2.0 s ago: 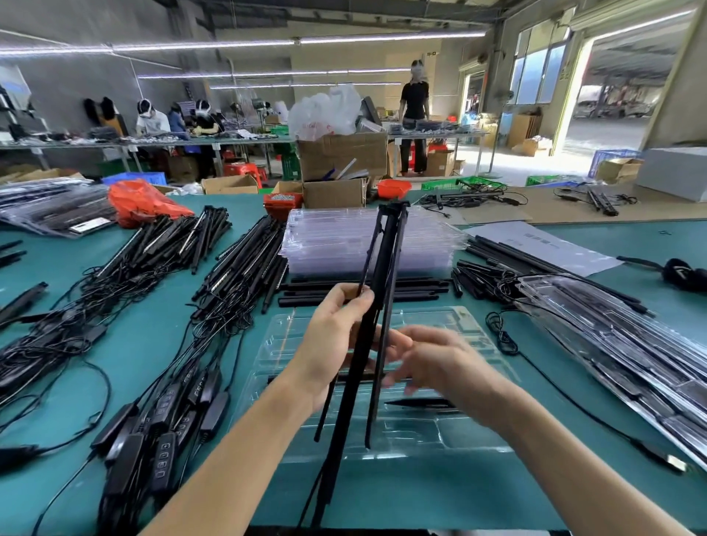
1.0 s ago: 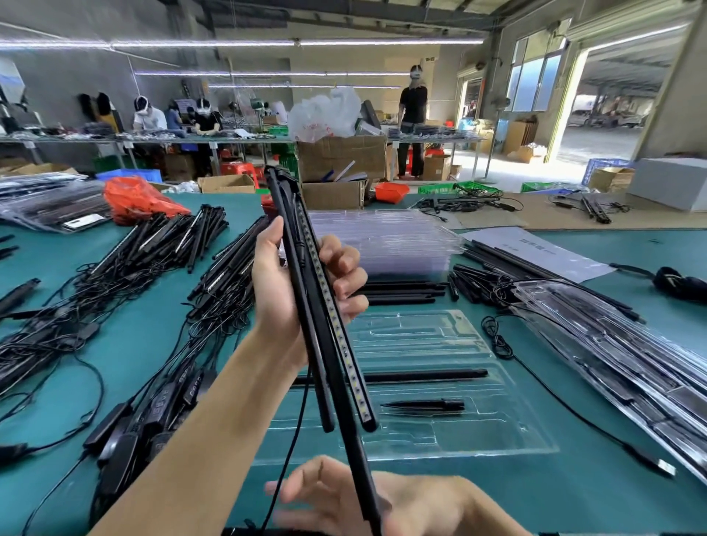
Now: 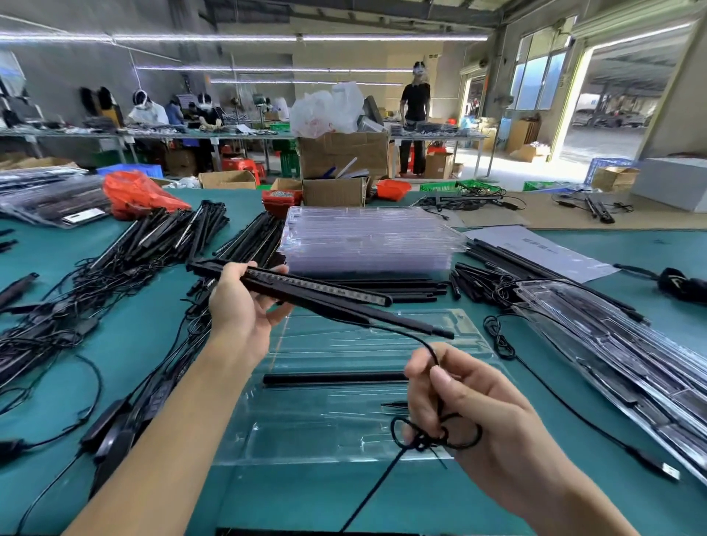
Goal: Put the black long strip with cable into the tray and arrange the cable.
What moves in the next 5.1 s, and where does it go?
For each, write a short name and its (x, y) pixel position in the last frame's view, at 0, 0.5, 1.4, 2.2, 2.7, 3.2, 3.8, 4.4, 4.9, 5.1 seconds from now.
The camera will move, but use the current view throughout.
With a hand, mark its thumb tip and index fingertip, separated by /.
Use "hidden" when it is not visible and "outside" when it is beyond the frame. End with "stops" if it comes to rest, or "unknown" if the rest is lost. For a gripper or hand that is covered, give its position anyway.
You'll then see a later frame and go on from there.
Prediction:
black LED light strip with cable: (315, 296) (320, 305) (372, 370) (376, 389) (380, 390) (375, 388) stops
left hand: (248, 266)/(260, 266) (244, 276)/(260, 275) (306, 339)/(331, 343) (285, 364)/(282, 359) (310, 351)/(302, 325) (341, 376)/(321, 335) (341, 379)/(325, 335) (340, 373)/(328, 331) stops
right hand: (428, 373)/(405, 375) (449, 367)/(387, 370) (513, 235)/(490, 227) (479, 346)/(462, 341) (479, 348)/(462, 345) (470, 339)/(458, 346) (458, 341)/(452, 355) (441, 348)/(449, 369) (455, 336)/(450, 358) (471, 321)/(458, 346)

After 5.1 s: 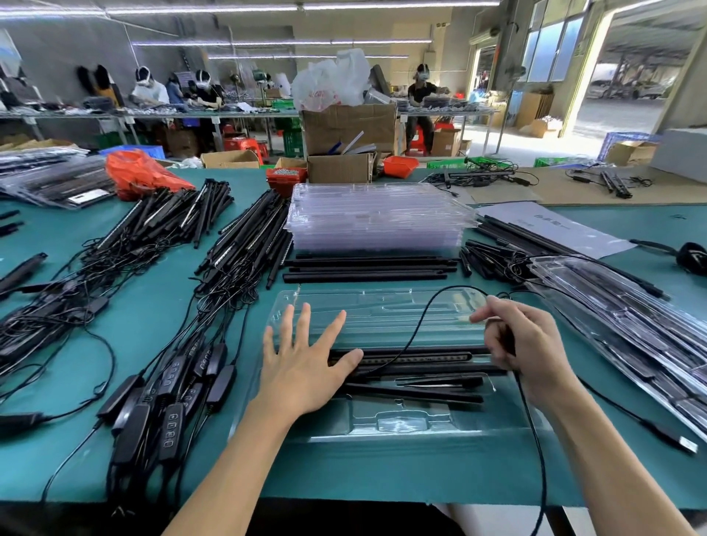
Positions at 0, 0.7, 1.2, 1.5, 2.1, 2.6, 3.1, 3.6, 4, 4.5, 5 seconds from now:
black LED light strip with cable: (387, 365) (391, 363) (384, 365) (390, 364) (391, 365) (386, 365) (386, 357) (386, 348) stops
left hand: (357, 349)/(341, 309) (407, 358)/(387, 401) (478, 464)/(478, 488) (406, 287)/(415, 311) (316, 359)/(318, 348) (362, 298)/(348, 304) (383, 333)/(377, 331) (402, 382)/(407, 386) (415, 387)/(405, 389) (423, 363)/(411, 356) (403, 323)/(400, 320)
right hand: (488, 295)/(474, 320) (441, 226)/(411, 211) (446, 237)/(419, 223) (453, 269)/(430, 261) (496, 292)/(473, 296) (481, 303)/(463, 307) (483, 303)/(468, 310) (479, 297)/(465, 301) (472, 296)/(464, 302) (463, 306)/(447, 281) (410, 337)/(405, 292)

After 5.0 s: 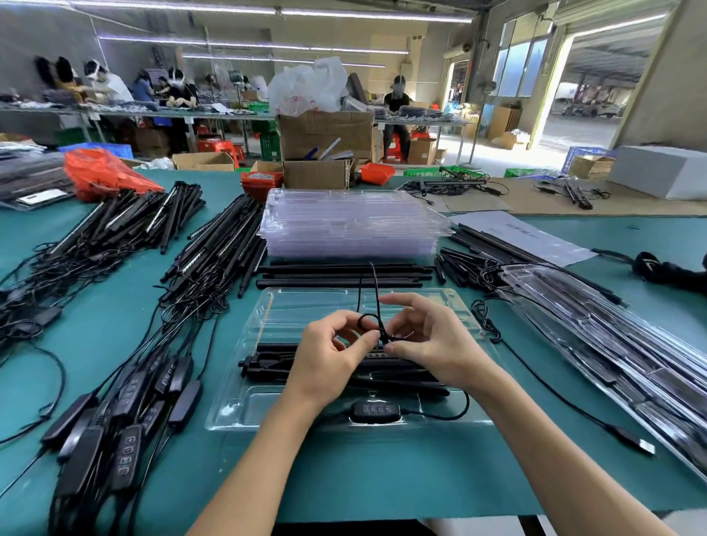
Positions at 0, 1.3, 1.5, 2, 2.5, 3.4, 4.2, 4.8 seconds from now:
left hand: (377, 334)/(374, 331) (368, 343)/(366, 340) (363, 338)/(357, 339) (367, 330)/(361, 331) (346, 333)/(345, 325) (336, 339)/(328, 302) (295, 335)/(297, 311) (320, 338)/(309, 314)
right hand: (385, 348)/(379, 302) (378, 353)/(383, 305) (383, 353)/(383, 308) (394, 335)/(391, 342) (447, 317)/(460, 311) (501, 301)/(480, 298) (509, 297)/(470, 305) (477, 306)/(457, 309)

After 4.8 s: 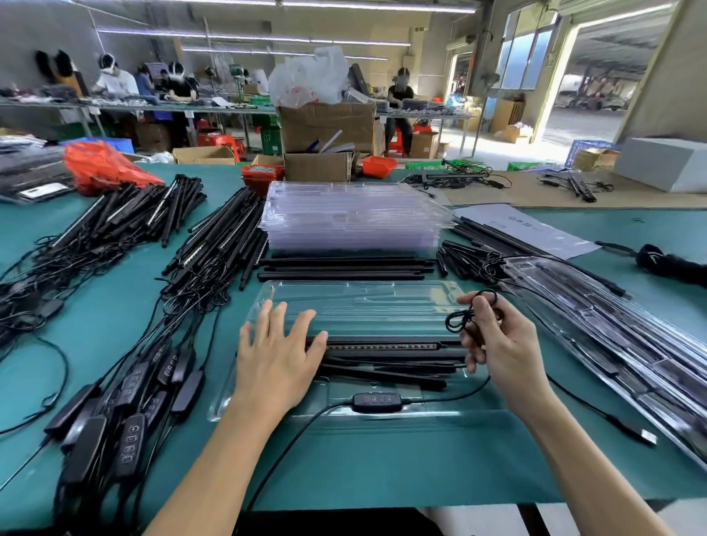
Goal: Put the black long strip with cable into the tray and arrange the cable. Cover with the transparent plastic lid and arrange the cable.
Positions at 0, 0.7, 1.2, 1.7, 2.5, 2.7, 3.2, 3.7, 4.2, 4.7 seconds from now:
clear plastic clamshell tray with lid: (362, 348) (362, 348) (362, 348) (362, 348) (362, 348) (362, 348) (362, 348) (359, 337) (364, 353) (370, 366)
left hand: (320, 330)/(309, 306) (315, 333)/(309, 310) (314, 333)/(308, 310) (315, 331)/(308, 310) (315, 331)/(308, 309) (313, 330)/(306, 308) (313, 313)/(291, 300) (233, 268)/(245, 287) (260, 331)/(261, 331) (361, 356)/(321, 338)
right hand: (477, 297)/(457, 300) (497, 282)/(489, 279) (519, 305)/(527, 286) (436, 350)/(458, 358) (430, 383)/(463, 379) (431, 380)/(472, 382) (426, 395)/(459, 384) (424, 397)/(459, 382) (426, 396)/(462, 378) (439, 369)/(434, 381)

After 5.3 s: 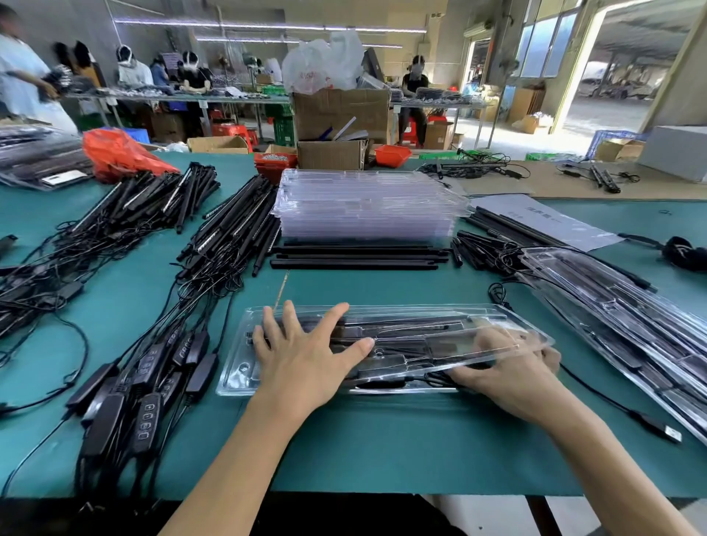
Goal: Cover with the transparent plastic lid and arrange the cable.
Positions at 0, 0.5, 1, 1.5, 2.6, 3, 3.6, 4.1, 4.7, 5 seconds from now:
left hand: (370, 336)/(341, 298) (367, 336)/(366, 301) (384, 352)/(369, 303) (383, 356)/(369, 310) (387, 356)/(370, 315) (386, 355)/(369, 314) (387, 356)/(370, 314) (387, 354)/(370, 312) (389, 351)/(369, 309) (396, 354)/(369, 310)
right hand: (447, 365)/(467, 358) (445, 357)/(518, 328) (470, 383)/(482, 326) (505, 349)/(507, 341) (498, 356)/(516, 363) (502, 357)/(505, 365) (511, 360)/(513, 372) (509, 356)/(509, 369) (444, 365)/(457, 345) (455, 378)/(454, 361)

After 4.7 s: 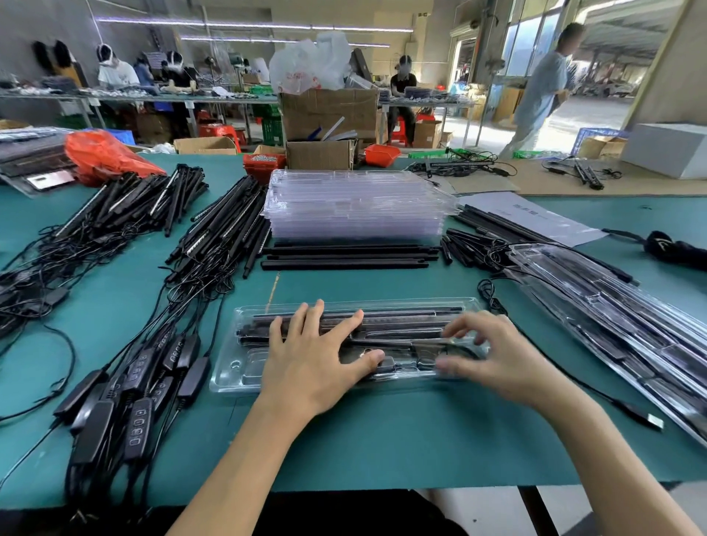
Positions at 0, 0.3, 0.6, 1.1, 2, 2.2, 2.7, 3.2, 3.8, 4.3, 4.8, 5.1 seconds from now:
black LED light strip with cable: (360, 332) (360, 332) (360, 332) (357, 333) (375, 326) stops
clear plastic clamshell tray with lid: (359, 345) (357, 344) (355, 342) (355, 341) (382, 340) (383, 339) (380, 342) (380, 342) (381, 340) stops
left hand: (379, 349)/(359, 308) (386, 352)/(359, 309) (371, 358)/(350, 307) (369, 359)/(349, 307) (391, 349)/(378, 307) (395, 351)/(378, 308) (386, 355)/(376, 312) (386, 357)/(377, 311) (390, 355)/(377, 310) (394, 367)/(365, 315) (345, 416)/(334, 430) (378, 332)/(365, 354)
right hand: (434, 361)/(446, 341) (445, 374)/(443, 357) (459, 370)/(448, 349) (463, 366)/(443, 338) (371, 341)/(398, 331) (375, 334)/(400, 329) (370, 343)/(396, 338) (372, 351)/(398, 333) (378, 352)/(398, 295) (374, 357)/(404, 303) stops

